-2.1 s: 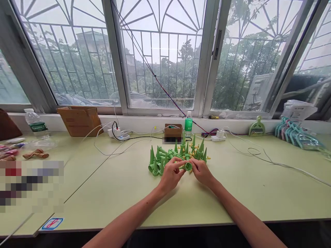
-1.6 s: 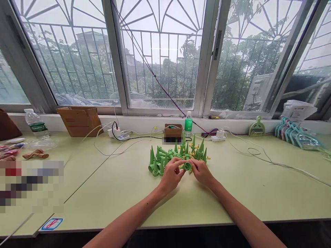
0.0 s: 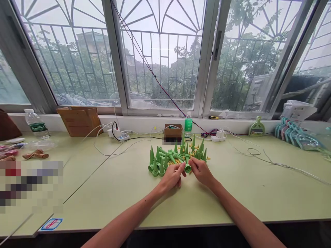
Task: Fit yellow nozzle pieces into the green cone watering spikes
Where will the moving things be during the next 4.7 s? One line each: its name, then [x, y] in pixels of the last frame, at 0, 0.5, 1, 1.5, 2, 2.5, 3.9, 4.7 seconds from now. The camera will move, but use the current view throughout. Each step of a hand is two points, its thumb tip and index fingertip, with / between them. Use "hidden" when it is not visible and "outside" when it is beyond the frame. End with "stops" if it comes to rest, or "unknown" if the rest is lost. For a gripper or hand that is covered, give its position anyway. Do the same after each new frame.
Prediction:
left hand: [186, 163]/[186, 176] [189, 167]/[184, 175] [188, 169]/[186, 171] [188, 171]/[187, 171] [187, 170]/[186, 169] [184, 160]/[186, 177] [189, 166]/[187, 174] [189, 170]/[185, 170]

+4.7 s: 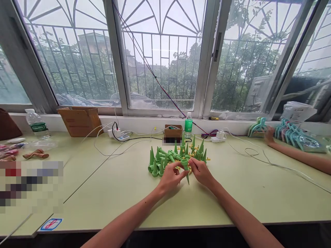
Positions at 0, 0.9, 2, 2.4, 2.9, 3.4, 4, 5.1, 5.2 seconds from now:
left hand: [189, 171]/[185, 171] [187, 171]/[185, 170] [187, 171]/[188, 169] [186, 170]/[187, 166] [182, 160]/[185, 180] [185, 162]/[186, 181] [188, 167]/[184, 179] [188, 173]/[183, 177] [188, 172]/[184, 175]

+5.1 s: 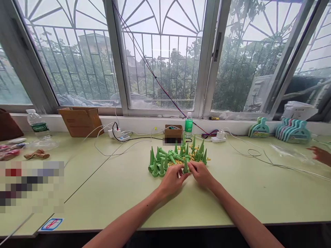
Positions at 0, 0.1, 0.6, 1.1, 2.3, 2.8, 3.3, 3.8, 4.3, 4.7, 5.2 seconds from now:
left hand: [189, 173]/[183, 177] [188, 172]/[184, 175] [187, 169]/[185, 165] [186, 167]/[182, 166] [187, 164]/[185, 173] [189, 168]/[183, 170] [187, 167]/[183, 168] [188, 166]/[183, 166] [187, 168]/[183, 168] [187, 168]/[184, 168] [186, 170]/[185, 163]

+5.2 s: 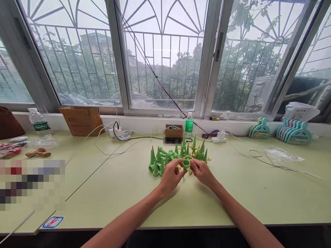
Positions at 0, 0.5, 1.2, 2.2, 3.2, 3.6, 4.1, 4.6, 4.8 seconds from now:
left hand: [187, 170]/[186, 163] [187, 171]/[186, 164] [187, 170]/[186, 165] [182, 160]/[184, 180] [186, 163]/[186, 177] [186, 165]/[184, 177] [189, 170]/[183, 176] stops

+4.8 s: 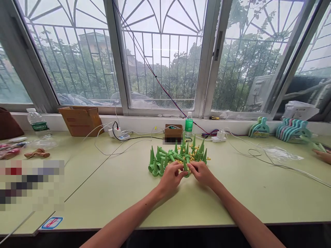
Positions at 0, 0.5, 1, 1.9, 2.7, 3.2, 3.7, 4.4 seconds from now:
left hand: [188, 171]/[185, 177] [188, 172]/[186, 176] [186, 166]/[185, 165] [187, 166]/[184, 176] [189, 172]/[182, 174] [188, 172]/[183, 172] [187, 172]/[186, 170] [187, 174]/[184, 174]

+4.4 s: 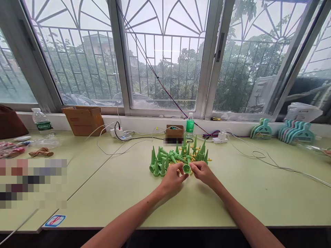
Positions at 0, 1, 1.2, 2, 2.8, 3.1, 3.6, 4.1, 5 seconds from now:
left hand: [188, 174]/[185, 174] [188, 166]/[188, 174] [189, 167]/[187, 173] [189, 169]/[185, 169] [188, 173]/[188, 172] [188, 173]/[190, 171] [188, 175]/[193, 173] [188, 169]/[189, 173] [188, 166]/[185, 172]

